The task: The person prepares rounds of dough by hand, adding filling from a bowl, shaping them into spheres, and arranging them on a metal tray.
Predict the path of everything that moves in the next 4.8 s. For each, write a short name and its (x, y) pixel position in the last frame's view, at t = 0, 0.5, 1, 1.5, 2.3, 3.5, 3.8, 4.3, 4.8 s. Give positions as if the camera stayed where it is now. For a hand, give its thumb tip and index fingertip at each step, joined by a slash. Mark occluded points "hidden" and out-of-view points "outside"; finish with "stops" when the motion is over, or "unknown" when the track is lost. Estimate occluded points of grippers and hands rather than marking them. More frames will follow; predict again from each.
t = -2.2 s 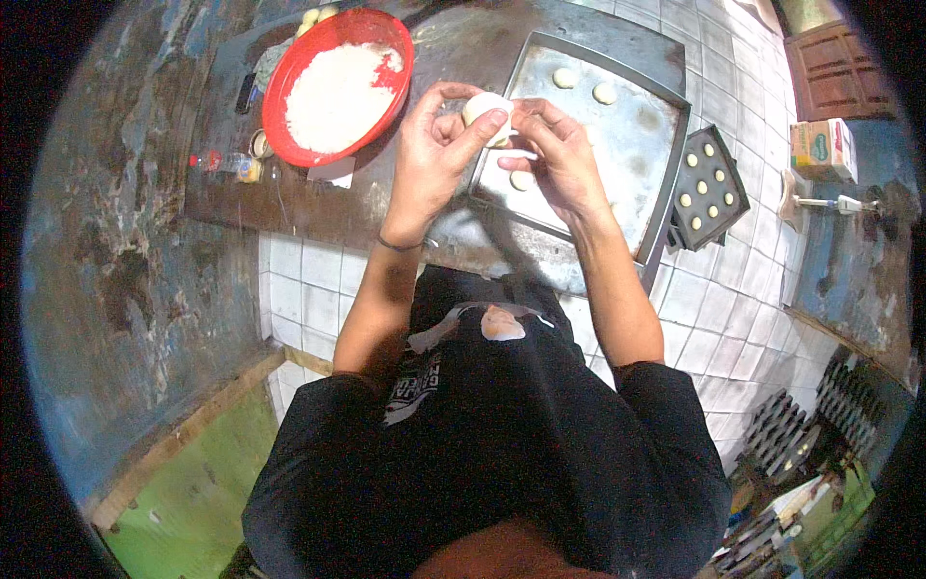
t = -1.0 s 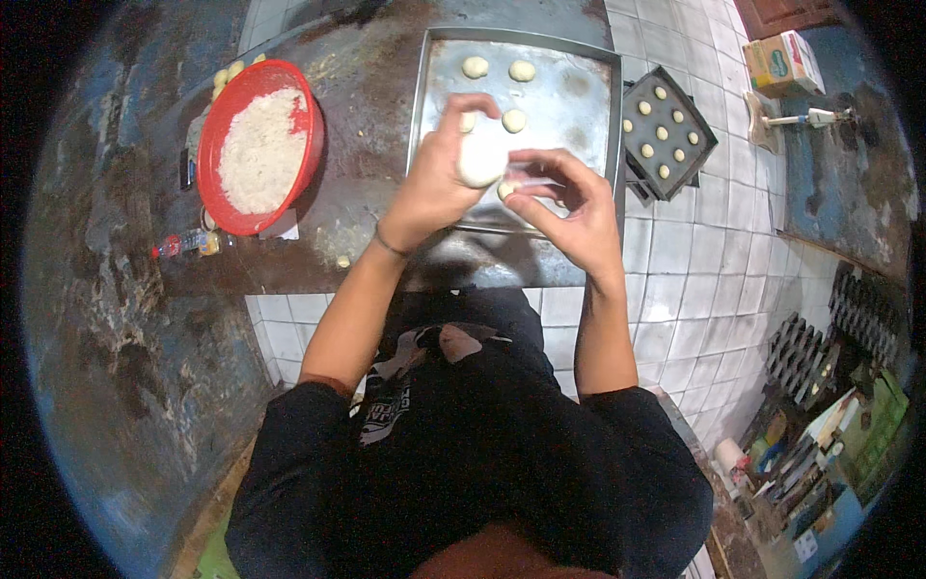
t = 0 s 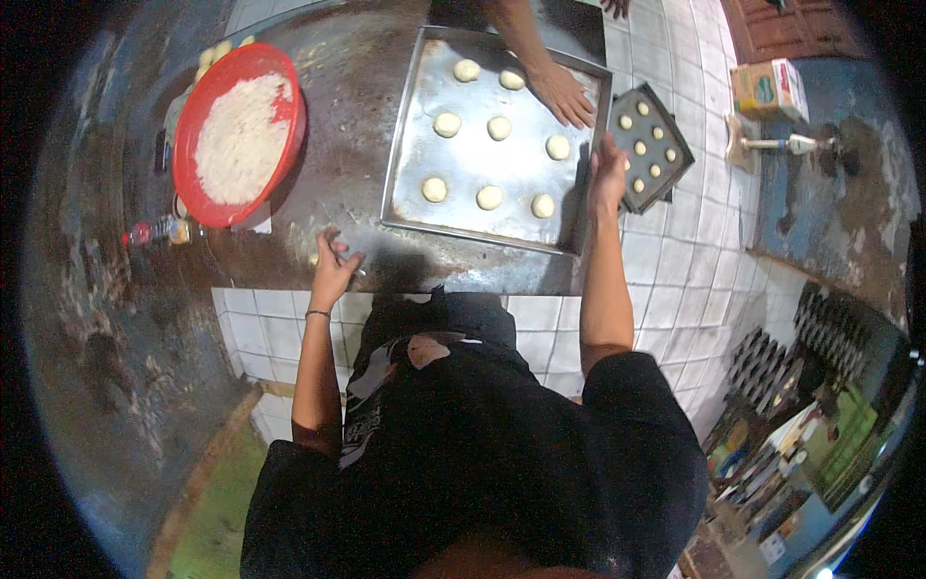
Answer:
stack of square metal baking trays: hidden (371, 403) (371, 403) (371, 403) (386, 359) (387, 339) (408, 325) (394, 221) (485, 118)
pale dough ball: hidden hidden (345, 385) (345, 385) (356, 315) (379, 267) (460, 235) (496, 221) (550, 193)
pale dough ball: hidden hidden (355, 397) (355, 397) (367, 332) (381, 300) (438, 279) (445, 220) (528, 155)
pale dough ball: hidden hidden (367, 408) (367, 408) (381, 342) (388, 318) (417, 313) (382, 219) (501, 110)
pale dough ball: hidden hidden (389, 431) (389, 431) (411, 378) (403, 370) (380, 389) (244, 233) (430, 24)
pale dough ball: hidden hidden (349, 431) (349, 431) (347, 387) (320, 361) (296, 313) (330, 39) (586, 6)
left hand: (360, 260)/(334, 231) (447, 215)/(449, 208) (475, 188)/(475, 194) (492, 297)/(492, 289) (501, 261)/(500, 250) (504, 292)/(501, 281) (523, 338)/(519, 328) (449, 426)/(448, 416) (337, 231)/(344, 223)
right hand: (622, 149)/(600, 134) (462, 74)/(461, 92) (411, 89)/(410, 101) (347, 183)/(350, 176) (302, 277)/(309, 268) (321, 235)/(311, 233) (442, 125)/(410, 115) (582, 136)/(572, 116) (637, 196)/(642, 188)

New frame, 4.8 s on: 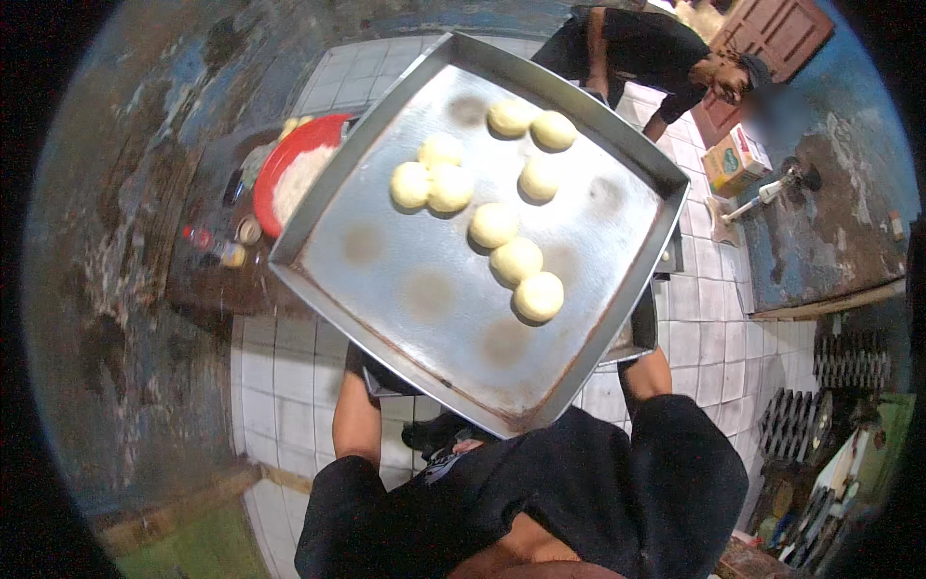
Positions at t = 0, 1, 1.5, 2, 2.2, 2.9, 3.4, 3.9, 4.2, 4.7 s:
stack of square metal baking trays: (482, 232) (494, 218) stops
pale dough ball: (538, 295) (543, 280) (510, 324) (241, 261) (207, 287) (218, 311) (230, 268) (268, 292) (319, 291) (368, 271)
pale dough ball: (517, 261) (524, 241) stops
pale dough ball: (493, 224) (510, 211) stops
pale dough ball: (440, 153) (480, 152) stops
pale dough ball: (553, 130) (570, 153) stops
left hand: (356, 327)/(363, 324) (359, 254)/(367, 226) (500, 247)/(521, 256) (224, 249)/(248, 264) (217, 262)/(230, 253) (230, 306)/(231, 302) (244, 269)/(240, 257) (298, 311)/(296, 276) (333, 302)/(344, 274) (366, 266)/(354, 248)
right hand: (621, 294)/(625, 287) (624, 287)/(625, 256) (519, 319)/(508, 306) (248, 258)/(258, 258) (211, 262)/(219, 269) (273, 235)/(279, 229) (229, 237)/(228, 236) (272, 320)/(259, 266) (334, 300)/(343, 266) (391, 251)/(388, 251)

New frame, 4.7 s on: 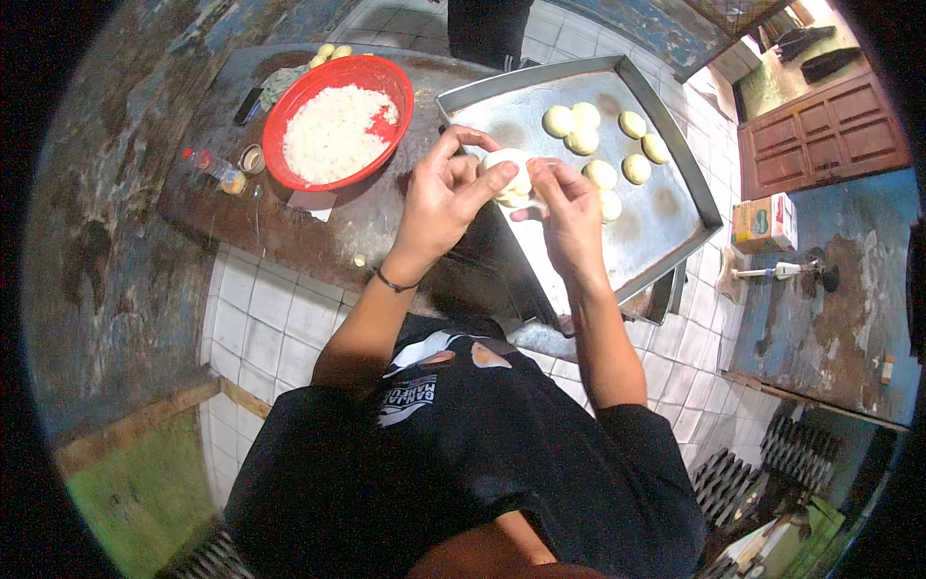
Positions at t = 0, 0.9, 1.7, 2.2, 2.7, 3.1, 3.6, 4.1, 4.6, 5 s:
pale dough ball: (509, 177) (557, 165) (539, 188) (552, 188) stops
pale dough ball: (608, 206) (608, 206) (608, 206) (603, 209) (460, 151) (301, 203) (251, 250) (305, 145) (320, 173) (407, 371)
left hand: (510, 171)/(493, 151) (587, 187)/(577, 127) (515, 169)/(501, 115) (556, 176)/(551, 144) (431, 116)/(456, 145) (333, 191)/(323, 191) (271, 242)/(265, 247) (320, 151)/(318, 136) (364, 205)/(382, 161) (409, 389)/(438, 353)
right hand: (529, 168)/(518, 167) (569, 229)/(564, 214) (540, 194)/(551, 159) (608, 216)/(608, 203) (471, 146)/(472, 156) (310, 129)/(319, 131) (326, 153)/(326, 144) (296, 122)/(289, 111) (311, 201)/(311, 142) (429, 369)/(440, 354)

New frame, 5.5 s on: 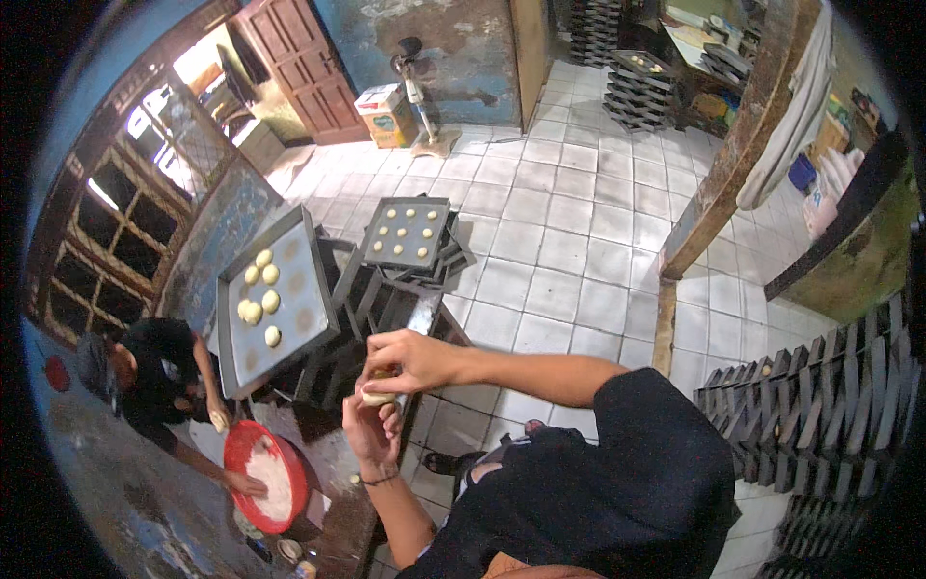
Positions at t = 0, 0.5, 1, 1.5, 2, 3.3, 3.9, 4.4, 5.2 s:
pale dough ball: (379, 394) (322, 403) (262, 445) (273, 378) hidden (301, 324) stops
pale dough ball: (271, 301) (271, 301) (271, 301) (271, 301) (271, 301) (228, 429) (307, 549) (283, 529) (234, 488)
left hand: (355, 390)/(370, 376) (321, 385)/(314, 380) (265, 441)/(251, 430) (270, 368)/(244, 363) (272, 346)/(250, 339) (207, 440)/(219, 434) (305, 541)/(297, 546) (279, 522)/(276, 524) (232, 495)/(229, 484)
right hand: (374, 395)/(371, 379) (339, 398)/(339, 394) (279, 446)/(268, 434) (264, 384)/(249, 364) (323, 342)/(298, 327) (203, 420)/(214, 424) (291, 506)/(286, 505) (263, 506)/(266, 505) (224, 487)/(229, 481)

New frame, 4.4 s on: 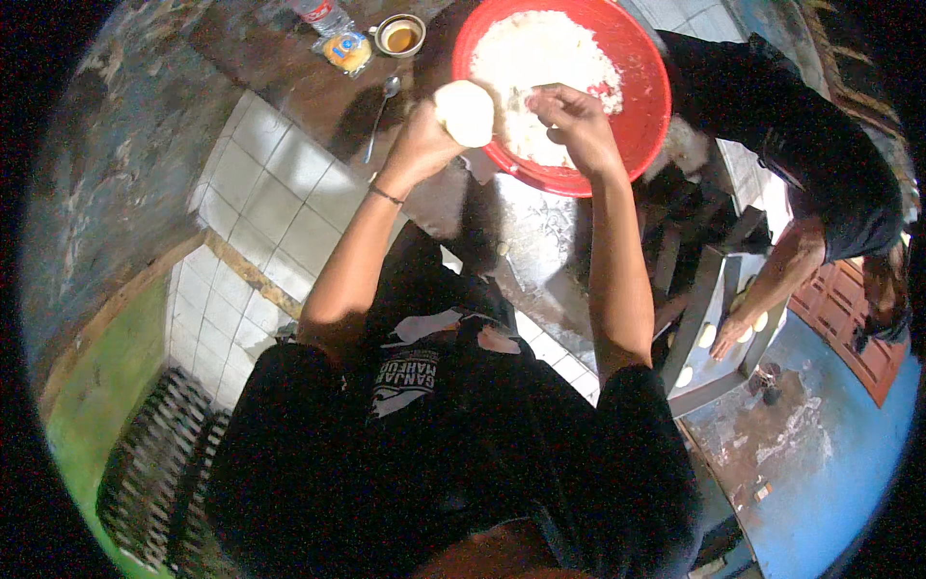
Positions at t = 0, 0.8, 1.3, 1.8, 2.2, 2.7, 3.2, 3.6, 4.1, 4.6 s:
pale dough ball: (464, 113) (627, 210) (671, 241) (714, 347) (731, 334) (726, 309) (721, 289) stops
pale dough ball: (754, 283) (754, 283) (754, 283) (754, 283) (754, 283) (754, 283) (749, 280) (734, 331) (619, 255) (393, 141)
left hand: (487, 132)/(479, 104) (625, 240)/(642, 206) (678, 241)/(682, 211) (727, 406)/(753, 380) (727, 336)/(762, 320) (712, 297)/(741, 261) (735, 309)/(752, 280) (762, 297)/(734, 304) (621, 260)/(633, 229) (421, 155)/(413, 127)
right hand: (529, 102)/(525, 97) (652, 239)/(647, 214) (689, 250)/(685, 227) (710, 342)/(726, 325) (730, 369)/(753, 341) (689, 285)/(720, 258) (743, 289)/(751, 274) (715, 340)/(735, 316) (667, 217)/(646, 199) (522, 102)/(532, 97)

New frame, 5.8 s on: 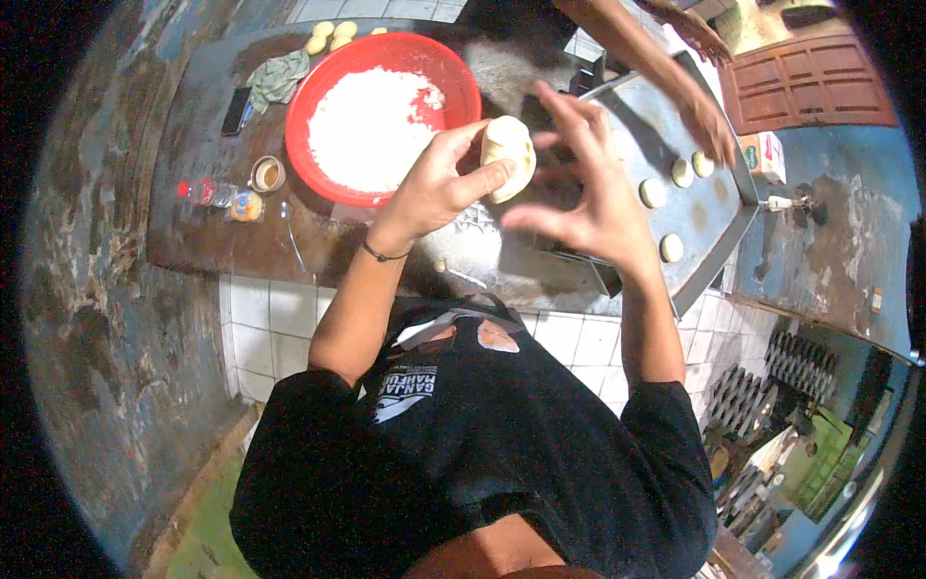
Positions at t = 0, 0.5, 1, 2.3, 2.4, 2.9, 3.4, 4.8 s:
pale dough ball: (506, 158) (583, 152) (645, 176) (654, 117) stops
pale dough ball: (711, 140) (711, 140) (711, 140) (703, 152) (690, 156) (579, 154) (385, 220) (559, 199)
left hand: (512, 166)/(518, 149) (633, 150)/(619, 125) (689, 195)/(691, 146) (641, 132)/(628, 105) (648, 130)/(639, 121) (572, 115)/(577, 138) (406, 226)/(384, 197) (570, 232)/(569, 194)
right hand: (514, 198)/(532, 106) (616, 174)/(610, 155) (676, 243)/(669, 221) (707, 147)/(707, 144) (701, 160)/(694, 154) (592, 113)/(579, 118) (398, 151)/(412, 139) (570, 212)/(568, 180)

